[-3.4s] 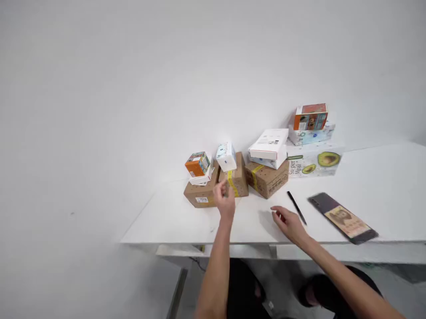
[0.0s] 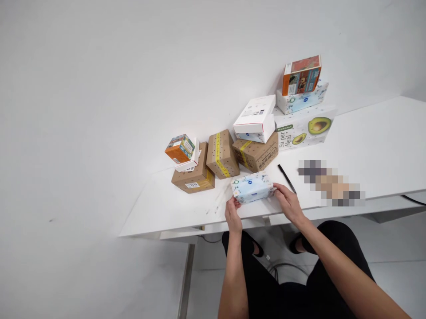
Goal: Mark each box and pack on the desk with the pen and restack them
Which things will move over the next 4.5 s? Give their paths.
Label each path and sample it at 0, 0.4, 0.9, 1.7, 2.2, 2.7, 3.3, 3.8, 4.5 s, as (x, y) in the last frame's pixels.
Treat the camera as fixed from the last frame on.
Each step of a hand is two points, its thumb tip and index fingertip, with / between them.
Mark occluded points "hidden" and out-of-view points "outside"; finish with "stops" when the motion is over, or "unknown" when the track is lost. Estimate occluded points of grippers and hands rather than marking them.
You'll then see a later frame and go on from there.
white and blue tissue pack: (252, 187) (252, 187) (254, 191) (253, 190) (254, 190) (255, 191) (257, 193) (256, 197) (256, 197)
left hand: (230, 200)/(236, 196) (242, 205)/(238, 196) (239, 205)/(235, 195) (239, 197)/(238, 196) (240, 197)/(238, 195) (231, 200)/(235, 194) (240, 203)/(236, 195) (233, 201)/(235, 195) (232, 201)/(236, 195)
right hand: (276, 190)/(271, 185) (271, 196)/(268, 183) (272, 195)/(270, 187) (269, 191)/(270, 187) (266, 189)/(270, 182) (278, 190)/(274, 185) (280, 194)/(274, 185) stops

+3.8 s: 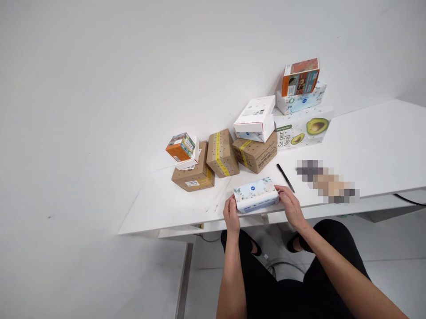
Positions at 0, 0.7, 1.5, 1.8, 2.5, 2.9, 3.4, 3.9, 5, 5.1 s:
left hand: (233, 199)/(235, 194) (231, 199)/(235, 193) (232, 201)/(236, 193) (243, 207)/(237, 192) (246, 208)/(238, 193) (243, 209)/(239, 193) (242, 210)/(239, 193) (240, 210)/(242, 200) (237, 203)/(236, 194) (237, 203)/(236, 194)
right hand: (281, 193)/(273, 188) (281, 193)/(273, 187) (281, 194)/(274, 188) (281, 194)/(275, 188) (275, 201)/(273, 188) (278, 202)/(273, 187) (278, 201)/(273, 187) (279, 203)/(277, 190) (282, 180)/(287, 175) (283, 179)/(288, 180)

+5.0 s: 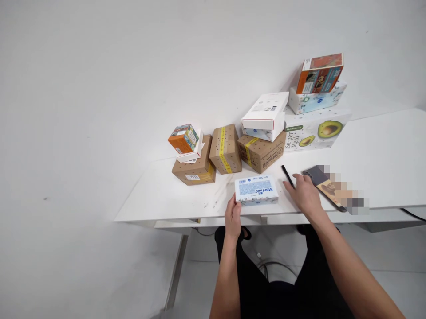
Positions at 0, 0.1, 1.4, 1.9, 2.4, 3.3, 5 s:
white and blue tissue pack: (256, 190) (256, 192) (236, 188) (236, 187) (243, 188) (249, 194) (249, 194)
black pen: (290, 179) (290, 179) (272, 174) (267, 173) (304, 166) (280, 180) (280, 180)
smartphone with picture on its case: (333, 188) (333, 188) (333, 188) (333, 188) (333, 188) (329, 183) (256, 211)
left hand: (238, 202)/(237, 193) (238, 202)/(238, 193) (260, 195)/(258, 188) stops
right hand: (286, 183)/(292, 178) (287, 182)/(292, 184) (260, 175)/(260, 179) (257, 176)/(257, 180) (288, 166)/(283, 172) (314, 184)/(325, 176) (263, 197)/(242, 198)

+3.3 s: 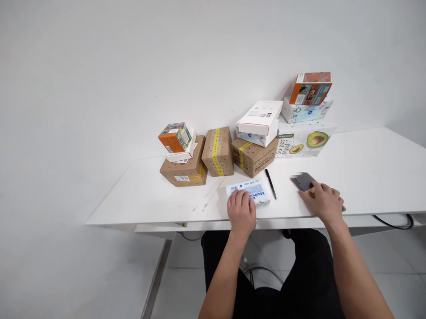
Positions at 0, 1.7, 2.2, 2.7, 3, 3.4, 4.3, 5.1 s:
white and blue tissue pack: (249, 193) (249, 193) (249, 193) (249, 193) (249, 193) (249, 193) (248, 200) (226, 181)
smartphone with picture on its case: (315, 190) (248, 215) (249, 215) (267, 208) (304, 185) (304, 188) (307, 192) (307, 192)
dotted cardboard box with yellow tape: (218, 152) (218, 152) (218, 152) (218, 152) (218, 152) (218, 152) (218, 150) (166, 218)
right hand: (302, 190)/(312, 182) (255, 202)/(234, 202) (254, 201)/(234, 201) (273, 197)/(254, 195) (296, 189)/(301, 179) (288, 190)/(295, 179) (254, 214)/(254, 191) (229, 198)/(233, 179)

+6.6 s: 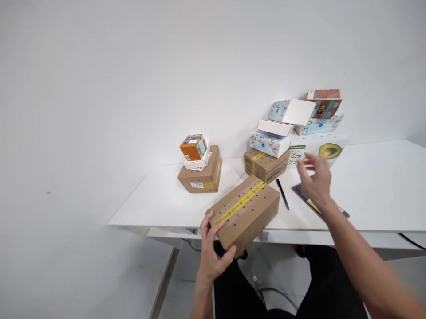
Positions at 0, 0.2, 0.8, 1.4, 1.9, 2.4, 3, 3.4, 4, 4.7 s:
dotted cardboard box with yellow tape: (244, 214) (254, 209) (256, 205) (253, 204) (248, 206) (249, 206) (249, 206) (239, 207) (256, 200) (260, 203)
left hand: (233, 243)/(225, 223) (235, 234)/(231, 213) (221, 220)/(217, 207) (216, 229)/(219, 221) (216, 230)/(214, 225) (224, 234)/(219, 231) (221, 234)/(216, 230) (225, 236)/(219, 223) (244, 220)/(247, 208) (255, 247)/(262, 245)
right hand: (300, 163)/(304, 153) (290, 189)/(287, 186) (293, 206)/(279, 199) (290, 210)/(277, 201) (282, 215)/(276, 199) (279, 218)/(278, 206) (276, 219)/(276, 207) (262, 224)/(260, 228) (287, 214)/(278, 215) (284, 205)/(282, 208)

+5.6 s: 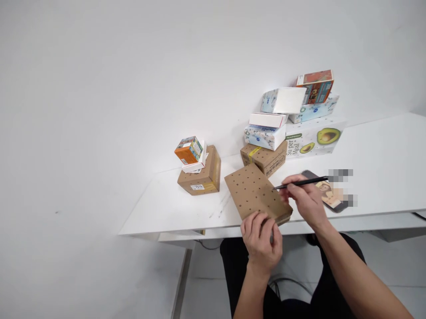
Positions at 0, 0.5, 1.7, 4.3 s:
black pen: (302, 183) (273, 179) (287, 187) (292, 193)
smartphone with picture on its case: (326, 191) (326, 191) (326, 191) (264, 226)
dotted cardboard box with yellow tape: (257, 196) (253, 193) (257, 195) (254, 186)
right hand: (287, 183)/(285, 183) (262, 187)/(262, 191) (289, 193)/(294, 193) (267, 206)/(245, 209)

